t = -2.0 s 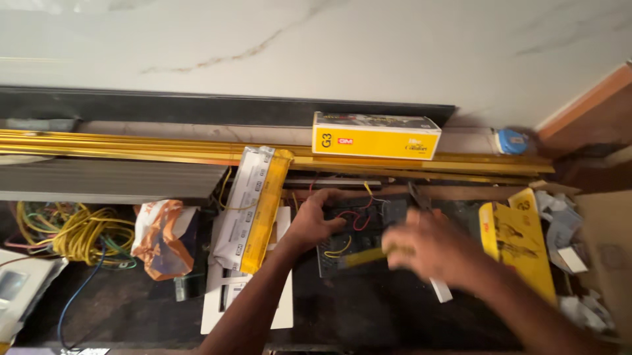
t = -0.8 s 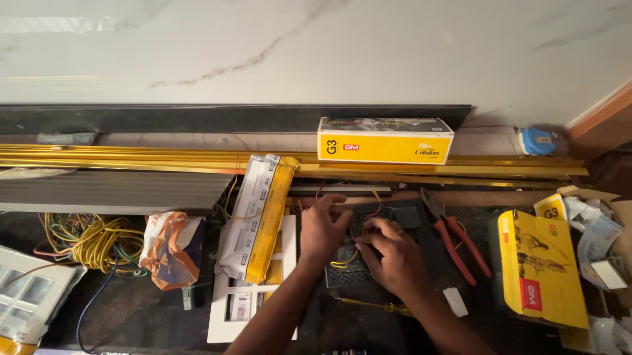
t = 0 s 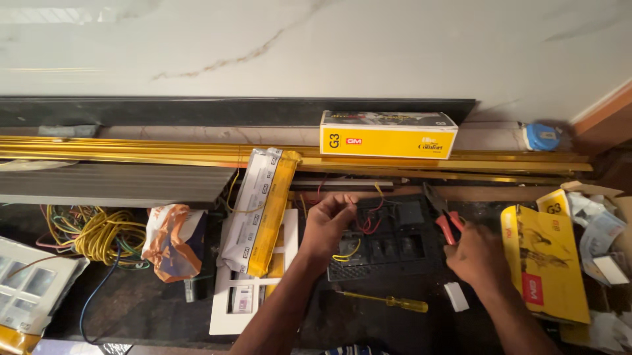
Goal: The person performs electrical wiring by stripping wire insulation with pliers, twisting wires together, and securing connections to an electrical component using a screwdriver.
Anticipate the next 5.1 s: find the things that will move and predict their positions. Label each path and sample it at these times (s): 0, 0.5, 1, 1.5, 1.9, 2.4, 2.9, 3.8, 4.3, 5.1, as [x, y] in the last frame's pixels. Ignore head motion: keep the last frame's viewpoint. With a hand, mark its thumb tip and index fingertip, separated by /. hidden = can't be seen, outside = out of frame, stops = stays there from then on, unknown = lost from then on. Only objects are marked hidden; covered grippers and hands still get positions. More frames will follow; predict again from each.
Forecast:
red-handled pliers: [446, 223] [445, 236] [431, 248] [429, 242] [432, 238] [463, 232] [432, 229] [423, 228] [418, 233] [432, 239]
short red wire: [363, 223] [375, 215] [394, 202] [398, 208] [402, 205] [398, 198] [399, 204] [393, 211] [396, 208] [388, 198]
left hand: [354, 208]/[356, 204] [379, 208]/[384, 211] [391, 204]/[392, 207] [398, 210]/[395, 210] [394, 212]/[396, 206] [389, 206]/[392, 203] [396, 207]/[400, 204] [412, 226]/[381, 222] [397, 215]/[385, 218] [401, 202]/[383, 213]
right hand: [448, 247]/[467, 226] [457, 243]/[435, 238] [422, 270]/[422, 260] [417, 259]/[422, 243] [417, 250]/[417, 262] [446, 248]/[438, 244] [418, 243]/[426, 241] [417, 243]/[428, 246] [410, 247]/[412, 251] [416, 235]/[403, 241]

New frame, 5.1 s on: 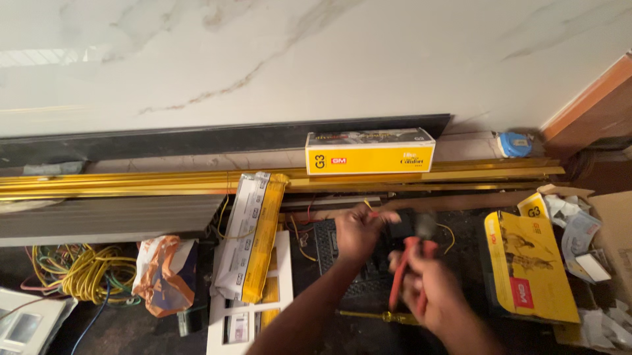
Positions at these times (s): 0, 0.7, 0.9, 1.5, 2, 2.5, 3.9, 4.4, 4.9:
red-handled pliers: [417, 256] [433, 245] [414, 249] [408, 218] [400, 233] [429, 240] [411, 254] [393, 255] [389, 256]
short red wire: [375, 217] [361, 244] stops
short red wire: [309, 212] [322, 209] [327, 207] [340, 204] [347, 206] [307, 213] [364, 239] [365, 230] [365, 229]
left hand: [389, 219]/[373, 231] [323, 212]/[306, 207] [315, 210]/[312, 213] [340, 218]/[342, 222] [347, 212]/[350, 215] [299, 202]/[304, 206] [360, 246]/[370, 245] [354, 231]/[363, 233] [359, 227]/[365, 227]
right hand: [408, 249]/[395, 257] [425, 250]/[409, 252] [408, 256]/[395, 258] [376, 238]/[383, 218] [372, 244]/[380, 236] [398, 244]/[406, 237] [404, 268]/[394, 251] [385, 269]/[382, 255] [379, 268]/[374, 250]

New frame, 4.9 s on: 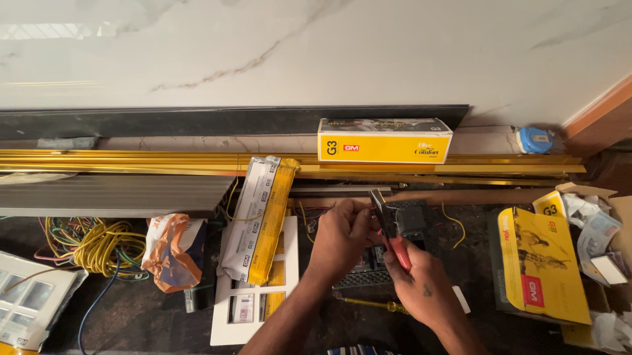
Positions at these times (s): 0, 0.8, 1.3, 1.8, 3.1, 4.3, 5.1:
red-handled pliers: [395, 242] [392, 242] [382, 229] [379, 228] [464, 230] [458, 233] [458, 233]
short red wire: [375, 232] [375, 232] [375, 232] [375, 232] [375, 232] [379, 219] [395, 232]
short red wire: [372, 214] [358, 207] [350, 203] [349, 203] [353, 207] [390, 227] [396, 238]
left hand: [367, 211]/[372, 212] [382, 237]/[361, 234] [350, 211]/[338, 223] [351, 208]/[335, 223] [342, 195]/[350, 204] [387, 222]/[389, 224] [393, 235]/[392, 234]
right hand: [385, 253]/[380, 236] [382, 254]/[388, 253] [379, 242]/[381, 227] [376, 243]/[377, 233] [452, 241]/[466, 255] [400, 229]/[400, 217] [405, 238]/[402, 247]

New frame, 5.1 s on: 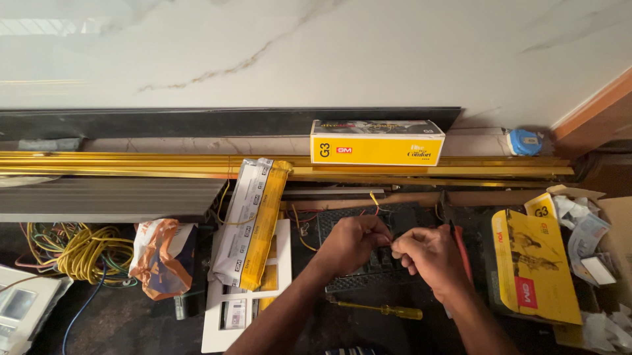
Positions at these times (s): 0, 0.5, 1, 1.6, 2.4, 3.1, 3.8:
short red wire: [389, 243] [385, 249] [383, 237] [374, 231] [366, 233] [361, 230] [351, 227]
short red wire: [389, 243] [385, 249] [384, 237] [374, 226] [367, 224] [360, 225] [347, 223]
left hand: [386, 240]/[385, 239] [382, 245]/[383, 245] [376, 237]/[378, 238] [371, 224]/[373, 226] [365, 220]/[368, 221] [358, 223]/[360, 224] [344, 218]/[347, 222]
right hand: [398, 243]/[395, 251] [394, 247]/[391, 255] [385, 246]/[390, 240] [381, 237]/[384, 223] [379, 223]/[373, 230] [370, 227]/[368, 233] [357, 228]/[359, 220]

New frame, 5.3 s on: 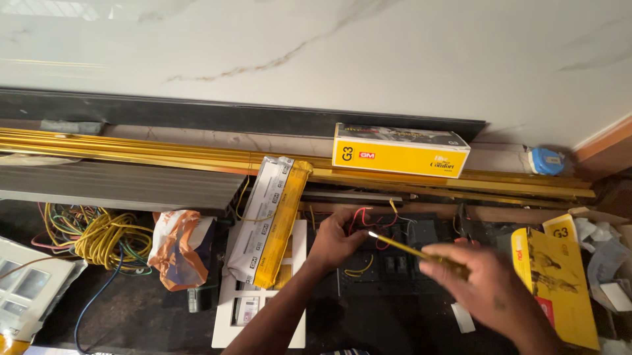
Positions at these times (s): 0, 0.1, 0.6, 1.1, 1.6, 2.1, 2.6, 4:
yellow-handled screwdriver: [420, 253] [417, 245] [407, 235] [385, 232] hidden hidden hidden [393, 223]
left hand: [364, 234]/[363, 219] [367, 242]/[367, 223] [367, 244]/[366, 221] [371, 243]/[369, 225] [369, 247]/[368, 224] [368, 242]/[365, 224] [369, 244]/[366, 221] [379, 221]/[371, 218]
right hand: [427, 271]/[426, 259] [417, 256]/[426, 240] [398, 244]/[403, 228] [384, 232]/[397, 219] [371, 224]/[375, 217] [370, 230]/[375, 217] [372, 224]/[384, 214] [386, 232]/[384, 223]

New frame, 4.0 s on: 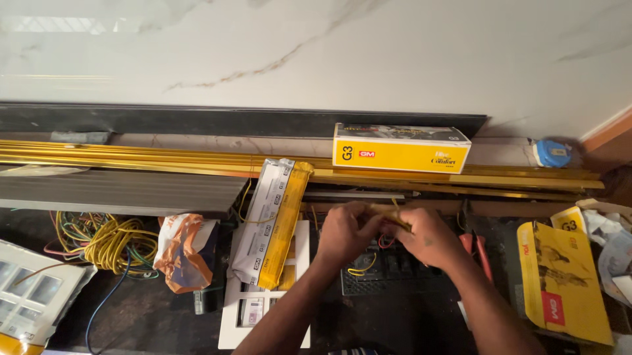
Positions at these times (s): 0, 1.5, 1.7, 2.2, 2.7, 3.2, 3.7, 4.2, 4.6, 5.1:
yellow-handled screwdriver: [395, 220] [380, 215] [380, 220] [381, 221] [378, 225] [380, 226] [386, 216] [381, 219] [390, 208] [396, 222]
left hand: [381, 218]/[373, 215] [368, 244]/[365, 221] [371, 243]/[366, 220] [371, 242]/[365, 224] [373, 241]/[361, 222] [375, 237]/[366, 221] [381, 237]/[369, 218] [387, 236]/[370, 221] [384, 237]/[371, 225] [384, 238]/[371, 228]
right hand: [389, 229]/[387, 220] [383, 228]/[382, 225] [382, 230]/[383, 228] [383, 229]/[389, 228] [382, 233]/[390, 233] [380, 234]/[385, 233] [382, 231]/[388, 223] [385, 230]/[390, 233] [383, 232]/[385, 218] [404, 232]/[399, 219]

